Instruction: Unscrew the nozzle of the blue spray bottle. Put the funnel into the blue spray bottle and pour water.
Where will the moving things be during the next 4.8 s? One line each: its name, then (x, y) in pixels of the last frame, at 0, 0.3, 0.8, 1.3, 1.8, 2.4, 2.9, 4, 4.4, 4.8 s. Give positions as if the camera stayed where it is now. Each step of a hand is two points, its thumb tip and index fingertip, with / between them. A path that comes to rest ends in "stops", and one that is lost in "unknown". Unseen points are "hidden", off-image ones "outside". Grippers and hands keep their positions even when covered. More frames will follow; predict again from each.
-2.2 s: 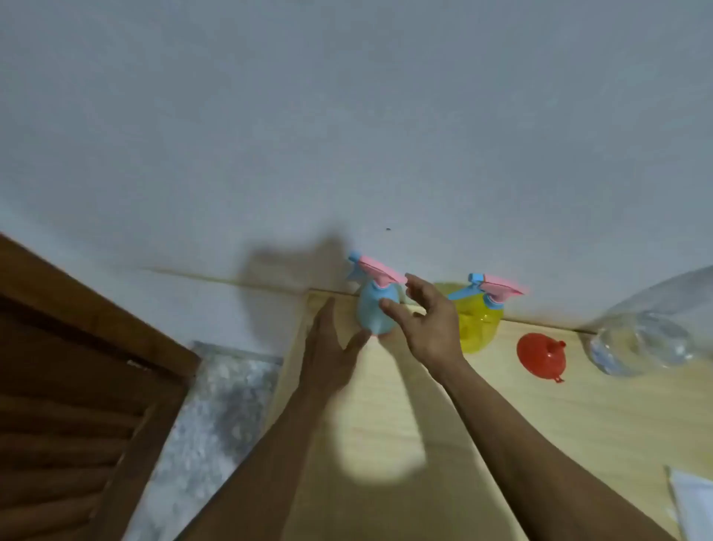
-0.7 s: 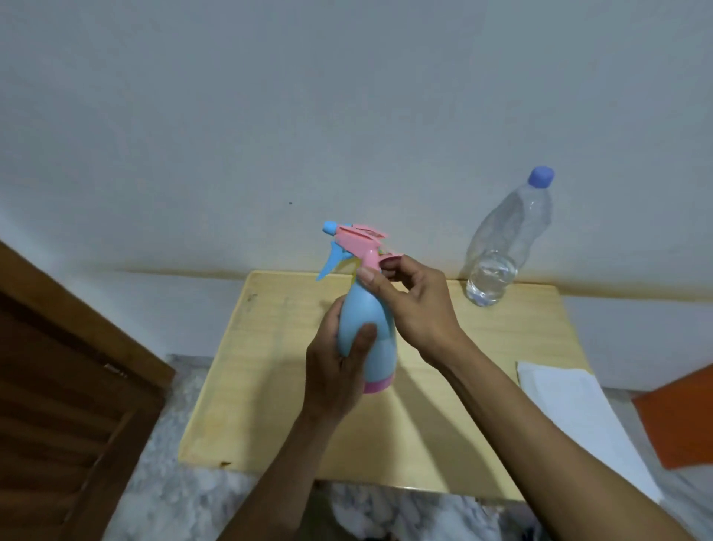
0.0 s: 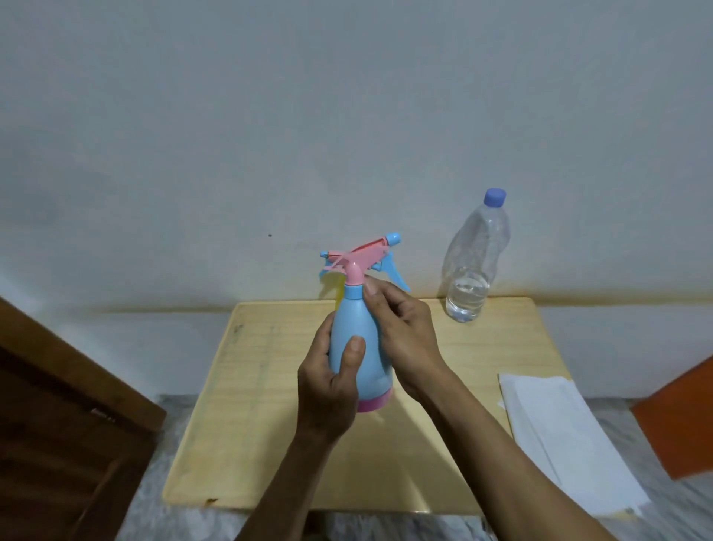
blue spray bottle body: (360, 349) (352, 346) (331, 347) (327, 355) (312, 356) (322, 388) (325, 393) stops
pink and blue spray nozzle: (365, 258) (350, 254) (325, 256) (331, 230) (413, 269) (376, 369) stops
red funnel: (414, 319) (414, 319) (414, 319) (414, 319) (414, 319) (414, 319) (414, 319) (394, 304) (335, 332) (311, 347)
left hand: (355, 336)/(348, 310) (346, 335)/(336, 307) (330, 338)/(315, 307) (324, 344)/(314, 317) (323, 355)/(299, 328) (337, 393)/(313, 368) (339, 401)/(314, 372) (338, 401)/(316, 371) (341, 399)/(316, 367) (341, 397)/(311, 375)
right hand: (366, 283)/(354, 288) (364, 280)/(352, 289) (322, 284)/(336, 272) (333, 251)/(338, 245) (411, 284)/(413, 290) (382, 374)/(391, 385) (381, 374)/(392, 387) (380, 303)/(406, 283) (330, 339)/(353, 310) (309, 371)/(332, 332)

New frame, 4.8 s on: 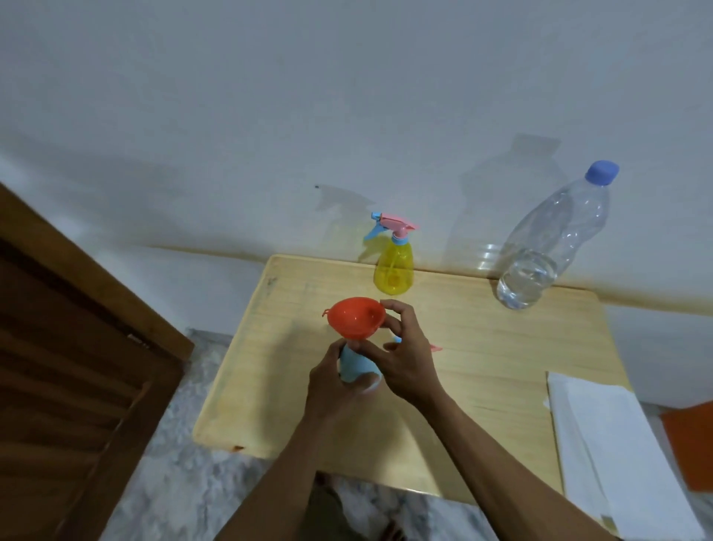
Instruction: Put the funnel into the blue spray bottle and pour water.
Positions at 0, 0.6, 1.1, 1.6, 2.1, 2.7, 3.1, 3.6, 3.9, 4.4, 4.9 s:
red funnel: (355, 318) (358, 334) stops
clear plastic water bottle: (556, 241) (556, 241) (556, 241) (556, 241) (557, 235) (559, 242) (546, 329) (523, 404) (511, 399) (512, 400) (518, 403)
blue bottle cap: (602, 172) (602, 172) (602, 172) (602, 172) (606, 170) (608, 175) (624, 260) (595, 370) (597, 370) (589, 364) (607, 377)
left hand: (379, 373)/(348, 344) (374, 378)/(352, 341) (360, 429)/(340, 390) (509, 375)/(488, 337) (594, 228)/(542, 198) (607, 220)/(556, 202) (601, 326)/(534, 276) (556, 420)/(507, 355) (544, 411)/(508, 355) (563, 423)/(504, 353) (576, 426)/(509, 355)
right hand: (352, 344)/(381, 306) (353, 364)/(387, 327) (427, 409)/(454, 384) (596, 325)/(601, 320) (602, 180)/(615, 161) (600, 184)/(604, 171) (593, 267)/(605, 242) (561, 372)/(576, 344) (561, 364)/(569, 349) (565, 363)/(558, 337) (561, 370)/(575, 341)

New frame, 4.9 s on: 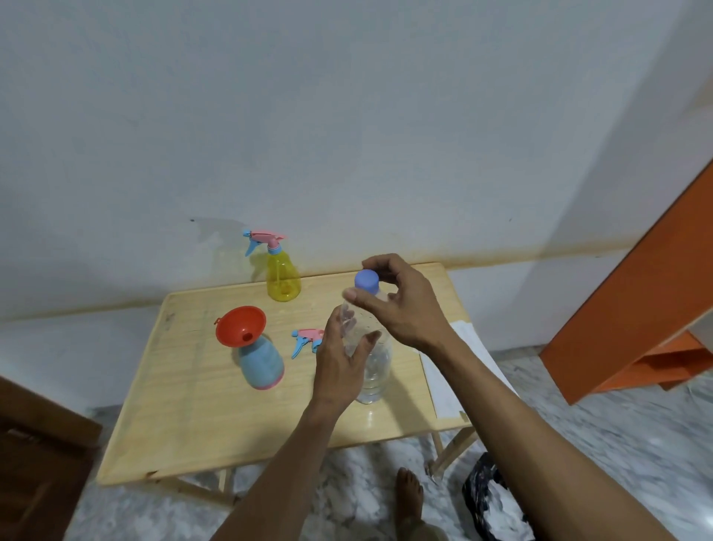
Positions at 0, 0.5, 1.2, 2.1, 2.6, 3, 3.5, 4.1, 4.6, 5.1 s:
clear plastic water bottle: (369, 340) (368, 340) (368, 334) (367, 334) (368, 333) (362, 323) (356, 267) (324, 291) (341, 315) (339, 317)
blue bottle cap: (367, 280) (367, 280) (410, 339) (408, 365) stops
left hand: (379, 327)/(346, 302) (380, 328)/(345, 303) (375, 330)/(347, 303) (377, 329)/(343, 307) (371, 339)/(336, 299) (256, 326)/(219, 316) (273, 325)/(214, 314) (267, 330)/(212, 311) (262, 333)/(216, 310) (261, 334)/(223, 312)
right hand: (350, 288)/(363, 271) (351, 287)/(369, 271) (404, 341)/(412, 335) (405, 365)/(412, 354) (352, 365)/(396, 308) (331, 331)/(378, 284) (335, 268)/(374, 213) (294, 294)/(297, 228) (308, 324)/(290, 275) (307, 328)/(283, 282)

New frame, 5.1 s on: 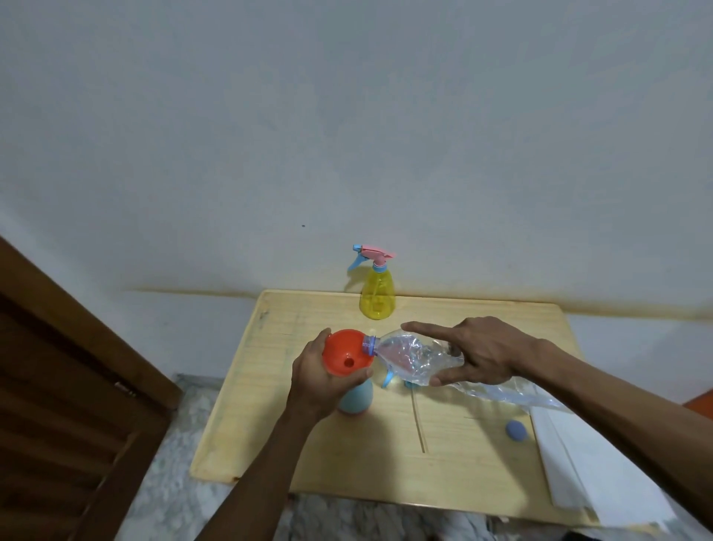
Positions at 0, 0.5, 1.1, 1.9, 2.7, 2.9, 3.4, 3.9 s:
red funnel: (348, 351) (346, 351) (348, 351) (347, 352) (348, 351) (348, 351) (356, 350) (376, 347)
clear plastic water bottle: (459, 367) (456, 363) (457, 362) (455, 361) (469, 371) (495, 361) (521, 351) (531, 356)
right hand: (428, 377)/(405, 317) (427, 374)/(402, 314) (429, 373)/(404, 314) (428, 370)/(403, 311) (444, 368)/(491, 308) (472, 359)/(536, 309) (495, 348)/(555, 313) (507, 359)/(567, 321)

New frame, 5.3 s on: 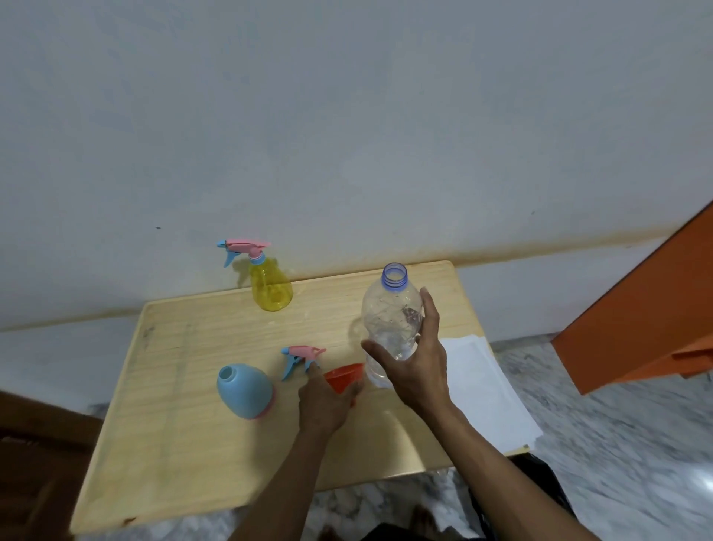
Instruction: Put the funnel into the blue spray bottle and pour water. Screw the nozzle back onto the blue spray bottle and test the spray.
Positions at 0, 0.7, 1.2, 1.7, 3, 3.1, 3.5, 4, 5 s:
blue spray bottle body: (245, 390) (245, 390) (241, 387) (240, 386) (200, 370) (201, 371) (197, 377) (191, 374) (185, 355)
pink and blue spray nozzle: (302, 356) (302, 356) (297, 353) (287, 324) (188, 274) (190, 274) (185, 281) (170, 276) (183, 255)
red funnel: (345, 378) (336, 382) (328, 385) stops
left hand: (366, 372)/(316, 363) (206, 403)/(185, 374) (251, 396)/(221, 372) (254, 390)/(228, 368) (188, 375)/(198, 328) (188, 375)/(201, 329) (185, 379)/(199, 332) (180, 379)/(194, 332) (166, 359)/(184, 310)
right hand: (364, 346)/(423, 289) (299, 351)/(308, 347) (301, 355)/(315, 353) (282, 332)/(295, 341) (162, 308)/(173, 306) (165, 310)/(175, 302) (158, 322)/(167, 307) (141, 311)/(148, 309) (144, 298)/(155, 287)

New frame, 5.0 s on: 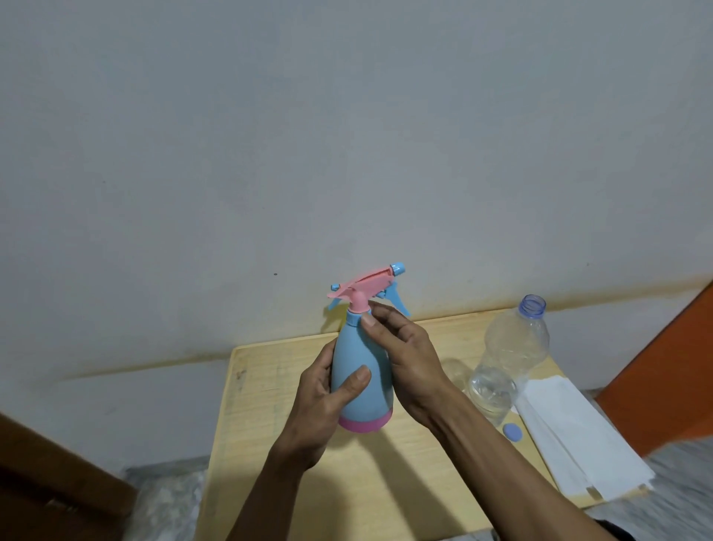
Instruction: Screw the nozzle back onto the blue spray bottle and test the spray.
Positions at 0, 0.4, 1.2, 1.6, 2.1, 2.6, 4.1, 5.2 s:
blue spray bottle body: (362, 375) (364, 381) (367, 380) (368, 374) (363, 404) (425, 487) outside outside
pink and blue spray nozzle: (369, 287) (355, 298) (357, 288) (364, 285) (369, 310) (444, 373) outside (475, 539)
left hand: (371, 371)/(359, 335) (368, 373)/(362, 340) (374, 374)/(367, 341) (373, 372)/(357, 345) (366, 401)/(352, 375) (417, 468)/(406, 440) outside outside/(380, 540)
right hand: (357, 318)/(352, 311) (354, 326)/(359, 299) (354, 297)/(355, 314) (356, 290)/(357, 302) (349, 312)/(349, 314) (428, 356)/(413, 379) outside (448, 512)/(424, 539)

